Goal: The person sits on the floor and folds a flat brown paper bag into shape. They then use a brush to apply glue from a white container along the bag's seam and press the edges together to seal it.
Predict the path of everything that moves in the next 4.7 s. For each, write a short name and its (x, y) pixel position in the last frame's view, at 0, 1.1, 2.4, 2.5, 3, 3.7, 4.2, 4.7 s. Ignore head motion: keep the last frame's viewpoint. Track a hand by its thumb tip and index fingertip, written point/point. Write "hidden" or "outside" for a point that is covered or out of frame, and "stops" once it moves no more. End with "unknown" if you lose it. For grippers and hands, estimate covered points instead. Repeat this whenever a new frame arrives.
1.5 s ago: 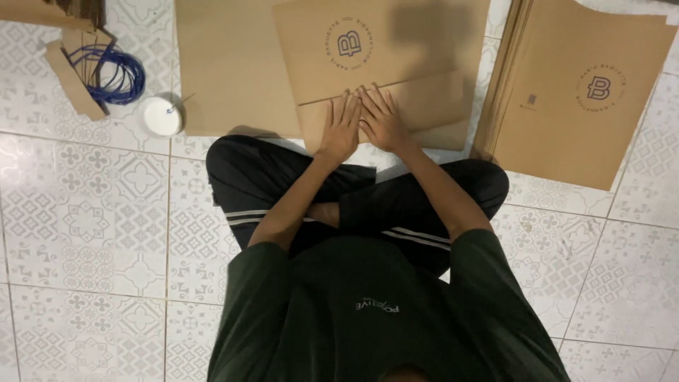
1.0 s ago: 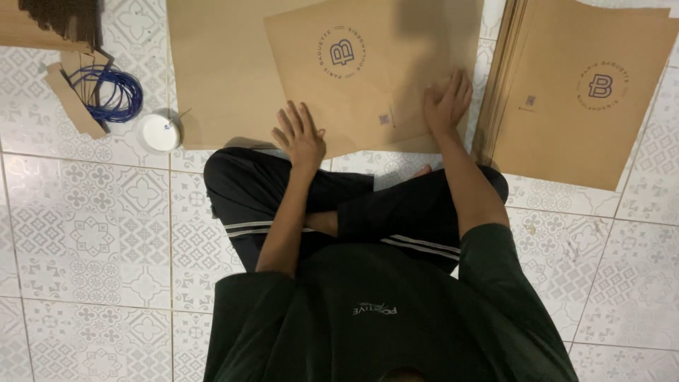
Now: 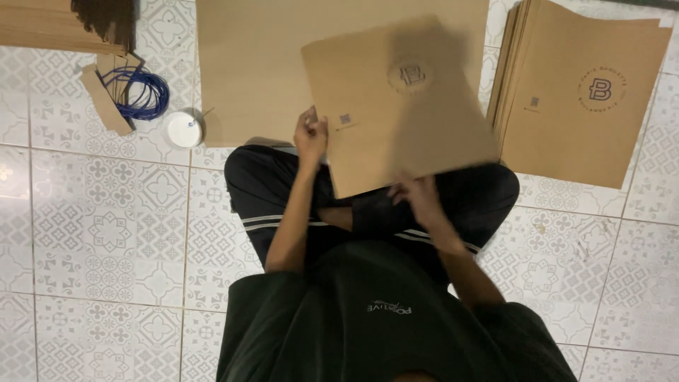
brown paper bag with blue logo: (395, 106) (373, 120) (371, 117) (369, 115) (372, 113) (376, 121) (376, 119) (370, 118)
left hand: (322, 115)/(313, 110) (323, 93)/(314, 75) (314, 118)/(302, 74) (313, 117)/(302, 74) (314, 118)/(308, 74) (311, 80)/(309, 57) (335, 88)/(332, 71) (344, 105)/(343, 73)
right hand: (396, 175)/(397, 170) (406, 92)/(419, 71) (306, 94)/(294, 36) (305, 81)/(292, 33) (303, 42)/(293, 31) (421, 76)/(427, 56) (408, 72)/(424, 49) (337, 119)/(353, 61)

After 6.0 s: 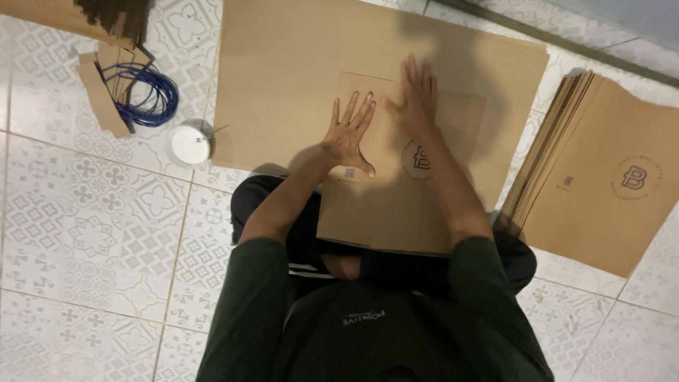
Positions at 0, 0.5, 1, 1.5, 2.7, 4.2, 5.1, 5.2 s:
brown paper bag with blue logo: (401, 167) (404, 168) (418, 122) (413, 112) (409, 112) (408, 110) (401, 99) (402, 99)
left hand: (378, 179)/(374, 103) (384, 141)/(379, 105) (398, 93)/(389, 40) (389, 59)/(387, 31) (383, 168)/(371, 98) (370, 122)/(375, 99) (448, 180)/(454, 146) (450, 182)/(454, 145)
right hand: (384, 99)/(405, 59) (406, 122)/(409, 97) (454, 73)/(486, 49) (389, 87)/(406, 58) (371, 116)/(392, 73) (452, 137)/(466, 118) (464, 112)/(473, 109) (461, 126)/(466, 121)

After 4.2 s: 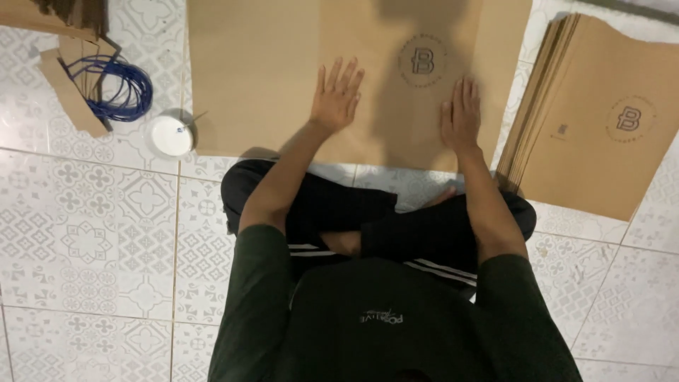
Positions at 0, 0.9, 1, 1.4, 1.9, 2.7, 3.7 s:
brown paper bag with blue logo: (398, 77) (390, 66) (391, 66) (393, 67) (392, 69) (394, 67) (415, 70)
left hand: (360, 95)/(363, 69) (446, 148)/(449, 111) (448, 149)/(449, 110) (451, 161)/(449, 111) (444, 157)/(449, 113) (434, 177)/(450, 115) (339, 115)/(344, 88)
right hand: (447, 102)/(459, 80) (457, 75)/(466, 70) (455, 90)/(459, 83) (441, 146)/(447, 131) (437, 165)/(448, 135) (441, 161)/(445, 124) (409, 109)/(404, 94)

